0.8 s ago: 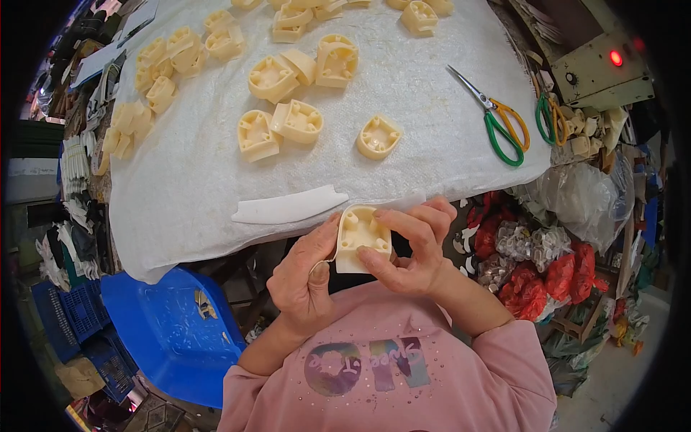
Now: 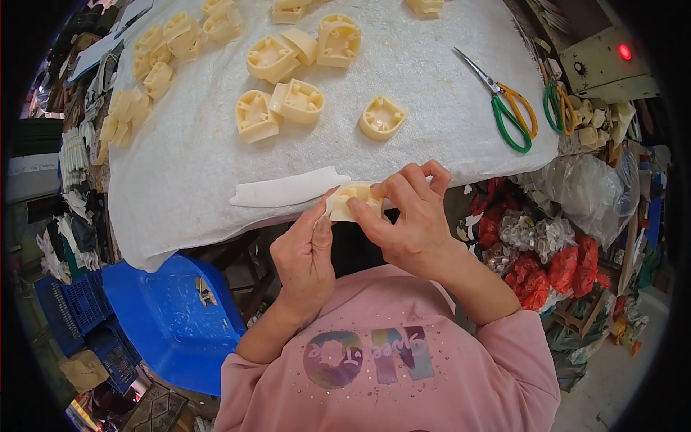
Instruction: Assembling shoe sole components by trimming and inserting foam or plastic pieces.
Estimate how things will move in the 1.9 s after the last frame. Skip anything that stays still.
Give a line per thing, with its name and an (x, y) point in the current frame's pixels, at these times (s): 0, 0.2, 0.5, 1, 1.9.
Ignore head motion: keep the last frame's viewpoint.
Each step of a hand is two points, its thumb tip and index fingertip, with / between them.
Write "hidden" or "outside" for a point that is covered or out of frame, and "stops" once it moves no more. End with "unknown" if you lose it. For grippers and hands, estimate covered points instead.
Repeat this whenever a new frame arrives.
cream plastic shoe heel with covering strip: (355, 201) (357, 197) (363, 205) (368, 226) (355, 207)
left hand: (325, 217)/(329, 194) (336, 219)/(336, 192) (339, 221)/(338, 198) (362, 223)/(352, 217) (347, 223)/(347, 225)
right hand: (375, 220)/(353, 210) (378, 215)/(355, 205) (381, 220)/(360, 205) (391, 233)/(366, 216) (378, 235)/(368, 204)

